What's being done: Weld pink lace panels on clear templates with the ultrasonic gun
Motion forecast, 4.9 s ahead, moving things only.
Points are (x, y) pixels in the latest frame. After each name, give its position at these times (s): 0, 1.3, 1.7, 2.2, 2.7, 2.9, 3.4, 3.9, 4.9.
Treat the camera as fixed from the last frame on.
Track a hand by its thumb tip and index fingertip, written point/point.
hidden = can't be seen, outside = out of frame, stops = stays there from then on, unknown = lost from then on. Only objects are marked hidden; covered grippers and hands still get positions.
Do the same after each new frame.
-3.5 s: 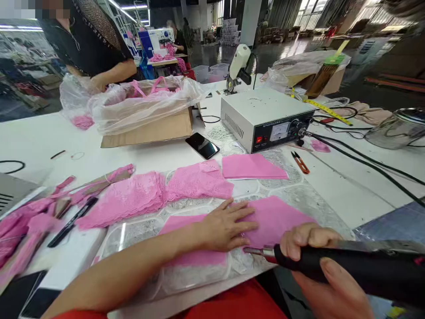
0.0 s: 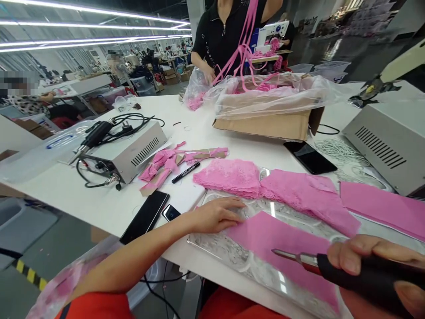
black ultrasonic welding gun: (379, 280) (297, 237) (307, 241) (304, 229) (333, 225) (398, 224) outside outside outside
left hand: (237, 224)/(243, 225) (235, 232)/(241, 228) (231, 223)/(238, 221) (219, 241)/(233, 241) (217, 236)/(234, 239) (227, 237)/(245, 239) (259, 250)/(273, 242) (308, 275)/(327, 258) (313, 278)/(331, 262)
right hand: (377, 269)/(370, 255) (269, 229)/(269, 225) (277, 229)/(277, 223) (273, 218)/(275, 214) (294, 211)/(294, 205) (338, 203)/(340, 199) (367, 201)/(369, 194) outside outside

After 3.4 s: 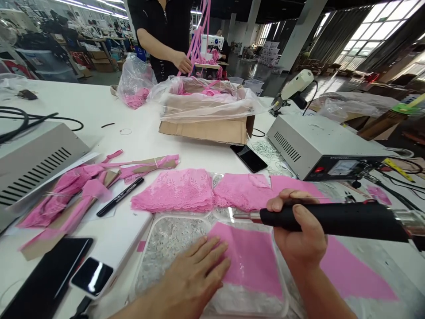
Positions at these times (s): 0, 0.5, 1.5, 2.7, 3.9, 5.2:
black ultrasonic welding gun: (332, 219) (417, 252) (413, 253) (289, 216) (283, 223) (265, 236)
left hand: (220, 279)/(232, 262) (263, 282)/(273, 256) (267, 283)/(277, 259) (184, 289)/(199, 274) (180, 297)/(195, 279) (181, 300)/(193, 279)
right hand: (295, 207)/(295, 200) (366, 234)/(364, 225) (358, 236)/(358, 231) (258, 207)/(259, 204) (252, 216)/(253, 213) (237, 228)/(240, 225)

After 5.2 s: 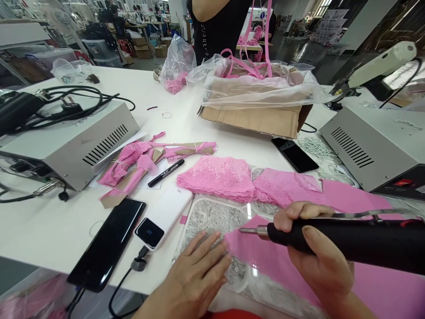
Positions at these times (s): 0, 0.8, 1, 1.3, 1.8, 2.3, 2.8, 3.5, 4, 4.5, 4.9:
black ultrasonic welding gun: (349, 239) (361, 237) (400, 253) (350, 249) (342, 250) outside outside outside outside outside outside
left hand: (221, 272)/(232, 258) (214, 261)/(231, 256) (218, 266)/(232, 258) (221, 268)/(234, 255) (220, 268)/(234, 254) (223, 259)/(241, 250) (229, 255)/(245, 247) (229, 254)/(245, 247) (227, 255)/(244, 245) stops
right hand: (304, 223)/(305, 220) (305, 222)/(305, 218) (329, 227)/(328, 222) (293, 232)/(293, 225) (278, 232)/(283, 231) (387, 226)/(396, 224) (370, 223)/(373, 219) (403, 234)/(406, 230) (405, 237)/(407, 236) outside outside

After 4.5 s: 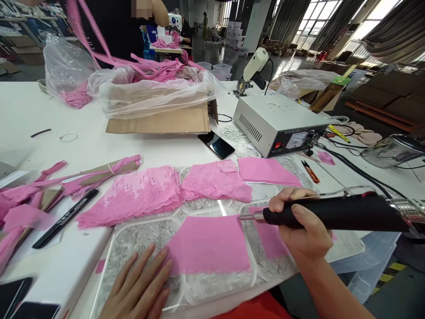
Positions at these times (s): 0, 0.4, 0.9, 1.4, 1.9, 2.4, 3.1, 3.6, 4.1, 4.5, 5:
black ultrasonic welding gun: (335, 214) (348, 224) (347, 224) (349, 226) (361, 243) (392, 238) (358, 193) (353, 190) (377, 204) (370, 203) (394, 220)
left hand: (159, 287)/(172, 264) (160, 287)/(172, 264) (160, 287)/(173, 262) (159, 287)/(173, 263) (159, 287)/(173, 264) (164, 287)/(180, 264) (275, 267)/(276, 251) (276, 266)/(277, 251) (272, 265)/(274, 251) (273, 266)/(275, 253) (275, 269)/(278, 258)
right hand: (293, 203)/(293, 201) (309, 216)/(306, 210) (307, 216)/(304, 211) (305, 219)/(303, 216) (318, 238)/(313, 231) (337, 224)/(332, 219) (317, 190)/(316, 186) (312, 189)/(312, 187) (340, 203)/(332, 198) (329, 202)/(327, 200) (352, 219)/(343, 215)

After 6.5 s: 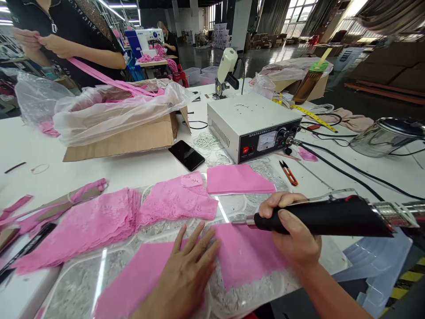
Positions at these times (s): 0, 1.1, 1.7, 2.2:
black ultrasonic welding gun: (325, 217) (358, 218) (385, 221) outside
right hand: (280, 209)/(282, 208) (312, 207)/(313, 206) (331, 207)/(334, 204) (359, 211)/(360, 207)

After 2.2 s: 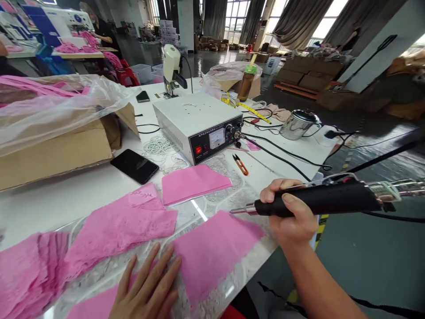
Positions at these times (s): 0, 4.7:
black ultrasonic welding gun: (320, 199) (290, 240)
pink lace panel: (214, 251) outside
left hand: (168, 289)/(181, 260) outside
right hand: (283, 196)/(284, 192) (245, 287)/(242, 273)

